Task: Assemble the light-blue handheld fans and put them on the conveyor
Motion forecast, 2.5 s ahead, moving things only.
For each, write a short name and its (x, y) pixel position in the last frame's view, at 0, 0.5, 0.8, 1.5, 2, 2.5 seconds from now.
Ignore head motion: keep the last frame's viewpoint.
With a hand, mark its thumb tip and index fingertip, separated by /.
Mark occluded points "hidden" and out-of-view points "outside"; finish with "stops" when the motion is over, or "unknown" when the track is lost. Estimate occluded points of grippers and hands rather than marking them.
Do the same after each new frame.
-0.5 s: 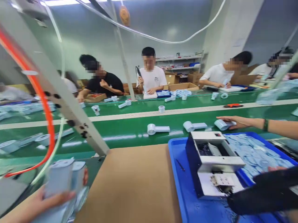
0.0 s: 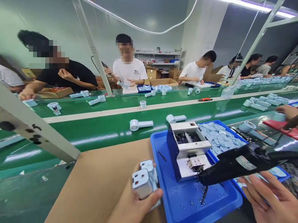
pair of light-blue fan bodies: (146, 181) (147, 188) (154, 200) (149, 189) (154, 192) (154, 198)
light-blue end cap: hidden hidden (147, 184) (149, 175) (153, 178) (152, 184)
light-blue end cap: hidden hidden (164, 179) (165, 174) (178, 173) (169, 187)
left hand: (158, 192)/(154, 165) (162, 197)/(151, 166) (166, 194)/(145, 170) (160, 199)/(145, 181) (164, 201)/(153, 186) (175, 220)/(150, 186)

